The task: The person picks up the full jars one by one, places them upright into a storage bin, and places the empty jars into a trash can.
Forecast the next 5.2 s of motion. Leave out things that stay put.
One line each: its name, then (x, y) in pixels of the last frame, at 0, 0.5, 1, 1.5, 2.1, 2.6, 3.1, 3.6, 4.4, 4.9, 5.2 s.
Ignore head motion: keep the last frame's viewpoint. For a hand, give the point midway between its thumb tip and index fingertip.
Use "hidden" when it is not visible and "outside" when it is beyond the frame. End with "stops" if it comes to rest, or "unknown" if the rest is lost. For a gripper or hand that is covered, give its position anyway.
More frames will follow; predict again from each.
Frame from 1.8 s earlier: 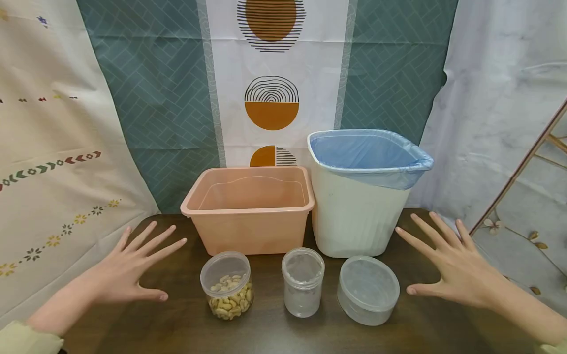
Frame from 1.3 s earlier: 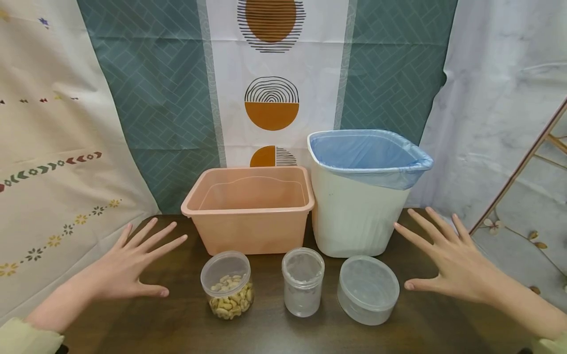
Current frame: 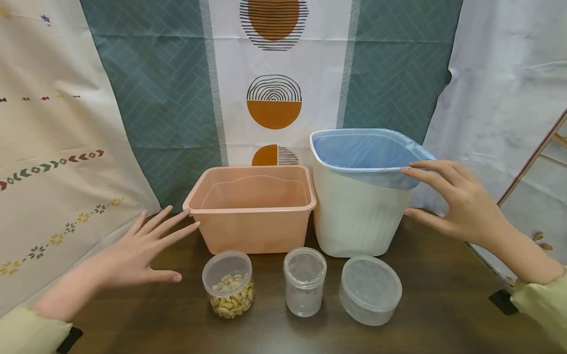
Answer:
left hand: (187, 250) (201, 251) (215, 252) (228, 250) (263, 258) (283, 262) (300, 269) (307, 270) stops
right hand: (404, 192) (405, 177) (403, 170) (398, 171) stops

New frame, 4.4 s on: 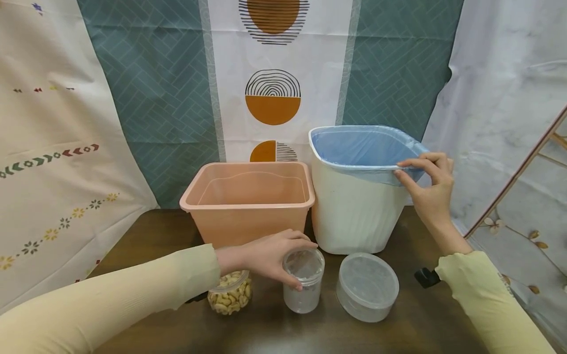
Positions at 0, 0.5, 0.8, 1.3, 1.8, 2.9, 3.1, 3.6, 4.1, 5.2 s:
tall narrow clear plastic jar: (303, 279) (303, 279) (303, 280) (303, 280) (302, 277) (302, 243) (304, 235) (302, 215) (299, 203) (293, 165)
left hand: (308, 269) (308, 269) (308, 270) (307, 271) (306, 266) (307, 229) (310, 221) (309, 199) (308, 188) (302, 142)

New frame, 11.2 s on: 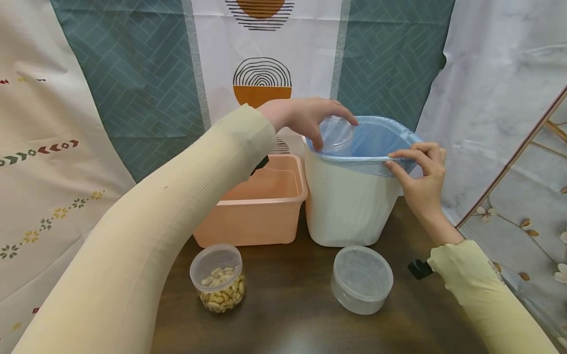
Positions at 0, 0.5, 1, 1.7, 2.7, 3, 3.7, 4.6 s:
left hand: (337, 136) (334, 135) (326, 148) (329, 161) (344, 226) (350, 234) (361, 250) (371, 277)

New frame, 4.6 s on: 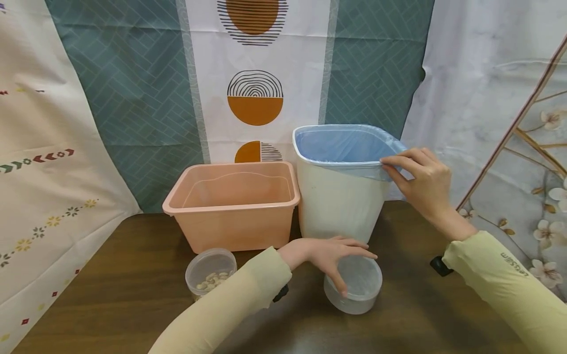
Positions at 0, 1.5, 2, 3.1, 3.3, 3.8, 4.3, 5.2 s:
wide short translucent plastic jar: (353, 281) (352, 282) (352, 282) (329, 269) (324, 263) (310, 246) (302, 224) (294, 187)
left hand: (361, 276) (363, 284) (364, 284) (339, 271) (333, 266) (321, 247) (313, 224) (305, 182)

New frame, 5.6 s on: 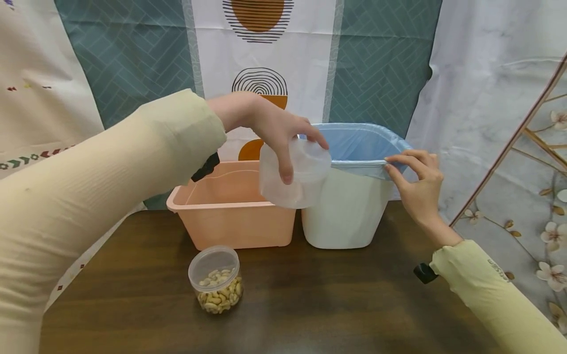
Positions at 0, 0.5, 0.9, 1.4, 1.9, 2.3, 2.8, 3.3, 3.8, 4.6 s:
wide short translucent plastic jar: (295, 171) (300, 143) (312, 129) (331, 120) (340, 121) (342, 127) (340, 139) (334, 142) stops
left hand: (307, 165) (315, 136) (326, 122) (346, 112) (354, 115) (354, 122) (353, 135) (348, 141) stops

